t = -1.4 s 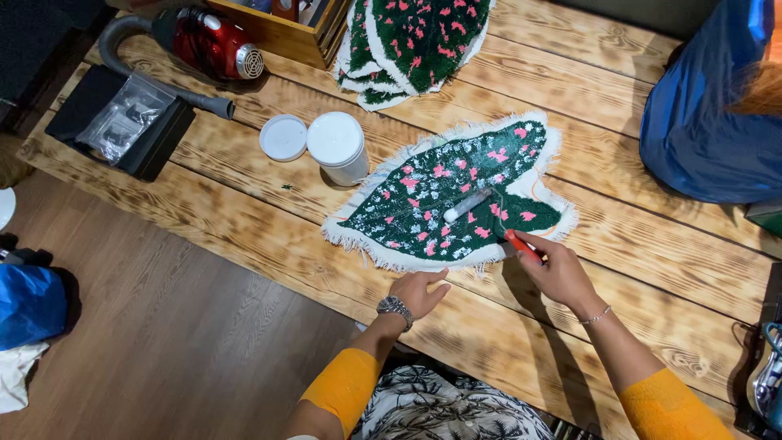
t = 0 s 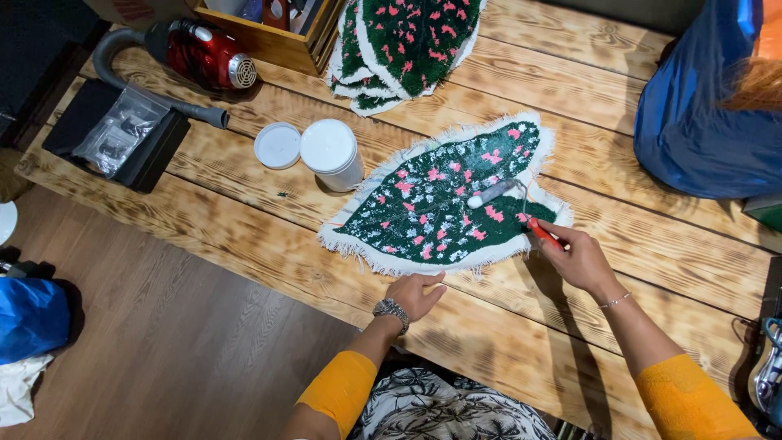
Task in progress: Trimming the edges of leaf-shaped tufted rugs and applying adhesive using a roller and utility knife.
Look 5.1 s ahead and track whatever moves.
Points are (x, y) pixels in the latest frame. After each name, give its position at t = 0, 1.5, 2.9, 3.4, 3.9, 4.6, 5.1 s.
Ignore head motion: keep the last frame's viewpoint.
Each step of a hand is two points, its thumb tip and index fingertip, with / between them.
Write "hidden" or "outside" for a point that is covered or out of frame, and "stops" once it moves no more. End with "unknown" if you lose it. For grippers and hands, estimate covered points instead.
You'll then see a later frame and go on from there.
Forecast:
small paint roller with red handle: (523, 210) (546, 222) (553, 218) (578, 230) (575, 216) (580, 221) (568, 239)
right hand: (539, 243)/(538, 223) (563, 259)/(563, 235) (575, 253)/(571, 230) (608, 266)/(602, 242) (597, 251)/(593, 227) (603, 267)/(595, 237) (598, 286)/(588, 256)

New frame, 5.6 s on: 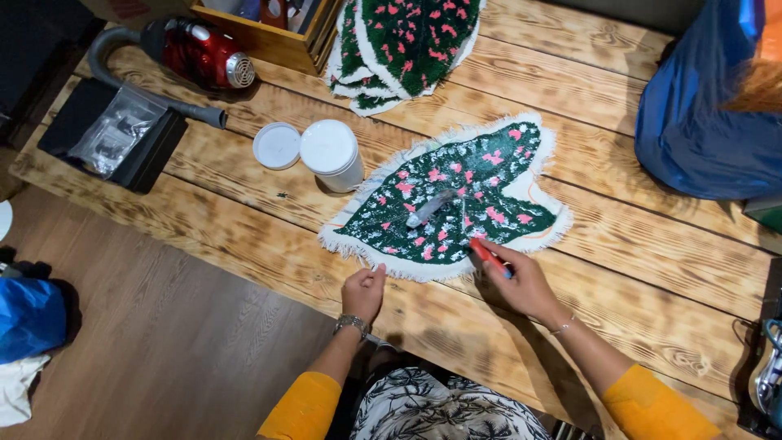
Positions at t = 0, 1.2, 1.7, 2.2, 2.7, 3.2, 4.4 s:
small paint roller with red handle: (463, 227) (391, 229) (383, 224) (427, 212) (406, 205) (390, 212) (420, 224)
left hand: (383, 267)/(380, 285) (342, 251)/(346, 255) (343, 251)/(346, 254) (347, 261)/(351, 261) (328, 242)/(334, 244) (328, 244)/(337, 247) (393, 275)/(390, 284)
right hand: (486, 265)/(482, 240) (418, 256)/(407, 234) (414, 248)/(403, 228) (468, 223)/(457, 210) (444, 205)/(432, 198) (425, 208)/(412, 201) (462, 219)/(449, 211)

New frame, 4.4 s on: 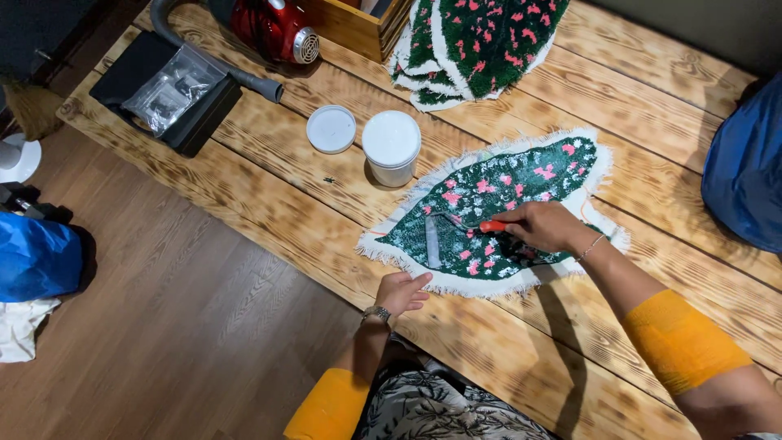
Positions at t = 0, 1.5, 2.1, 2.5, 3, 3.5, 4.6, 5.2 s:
small paint roller with red handle: (466, 229) (539, 246) (584, 246) (496, 221) (484, 216) (488, 224) (443, 265) (459, 227)
green and pink leaf-shaped tufted rug: (496, 213) (483, 218) (486, 219) (492, 223) (496, 220) (489, 221) (500, 231) (502, 229)
left hand: (428, 276)/(422, 284) (422, 279)/(413, 287) (432, 290)/(426, 294) (454, 309)/(444, 315) (417, 241)/(411, 247) (412, 223)/(410, 222) (417, 242)/(416, 240) (416, 243)/(417, 242)
right hand: (511, 231)/(497, 221) (583, 250)/(571, 237) (631, 251)/(619, 238) (534, 241)/(529, 227) (518, 239)/(511, 224) (513, 252)/(513, 235) (418, 293)/(409, 309) (439, 253)/(430, 267)

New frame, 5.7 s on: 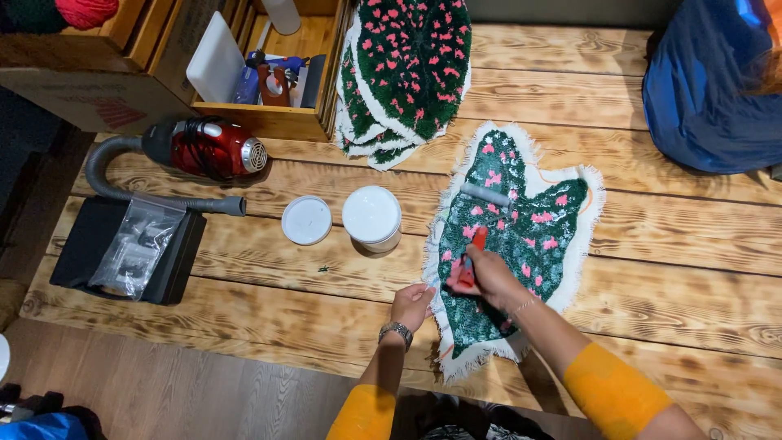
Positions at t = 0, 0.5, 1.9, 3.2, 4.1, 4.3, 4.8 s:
small paint roller with red handle: (486, 220) (484, 212) (520, 256) (517, 165) (511, 162) (516, 154) (512, 161)
right hand: (470, 246)/(460, 260) (468, 239)/(462, 254) (513, 292)/(505, 302) (494, 184)/(487, 196) (497, 183)/(490, 197) (501, 173)/(492, 187) (501, 181)/(492, 197)

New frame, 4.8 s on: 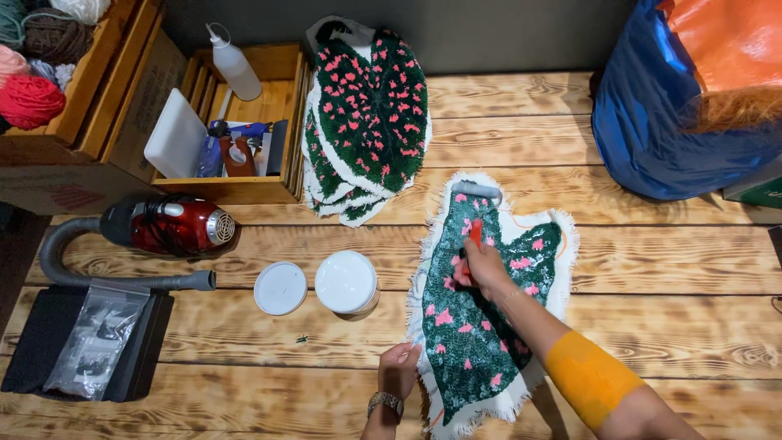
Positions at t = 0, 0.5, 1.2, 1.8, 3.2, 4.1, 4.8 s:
small paint roller with red handle: (478, 214) (476, 243) (490, 220) (526, 250) (521, 326) (556, 269) (563, 288)
left hand: (419, 345)/(421, 347) (419, 345)/(419, 346) (418, 347)/(420, 350) (419, 347)/(422, 349) (416, 334)/(415, 337) (415, 328)/(416, 329) (412, 328)/(413, 329)
right hand: (469, 235)/(463, 250) (471, 269)/(467, 281) (489, 245)/(485, 261) (541, 280)/(532, 302) (529, 361)/(524, 385) (583, 315)/(586, 298) (616, 320)/(595, 292)

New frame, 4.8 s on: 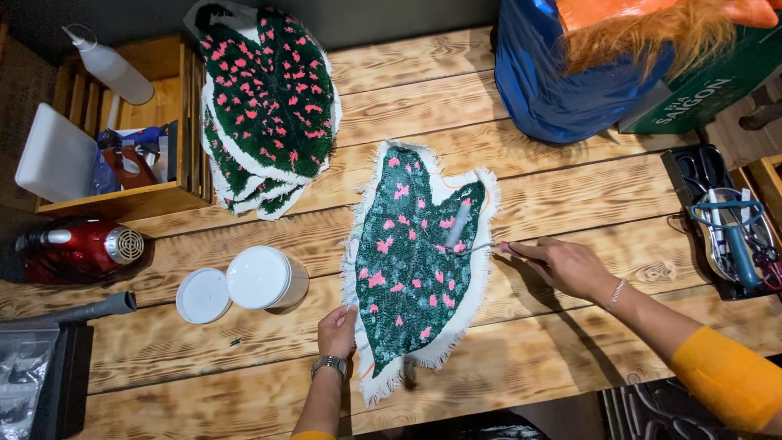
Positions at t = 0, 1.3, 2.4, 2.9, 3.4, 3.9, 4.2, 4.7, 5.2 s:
small paint roller with red handle: (481, 244) (498, 213) (504, 202) (512, 202) (490, 221) (491, 215) (459, 206) (308, 279) (295, 265)
left hand: (355, 308)/(358, 309) (547, 282)/(502, 245) (504, 273)/(499, 275) (463, 287)/(461, 288) (478, 303)/(478, 308) (479, 307)/(478, 312) (484, 331)/(490, 334) (356, 358)/(356, 356) (370, 372)/(368, 369)
right hand: (529, 266)/(509, 243) (538, 209)/(526, 199) (540, 197)/(531, 189) (552, 195)/(536, 186) (524, 209)/(502, 204) (522, 198)/(505, 196) (506, 206)/(486, 194) (351, 288)/(341, 267) (343, 287)/(333, 277)

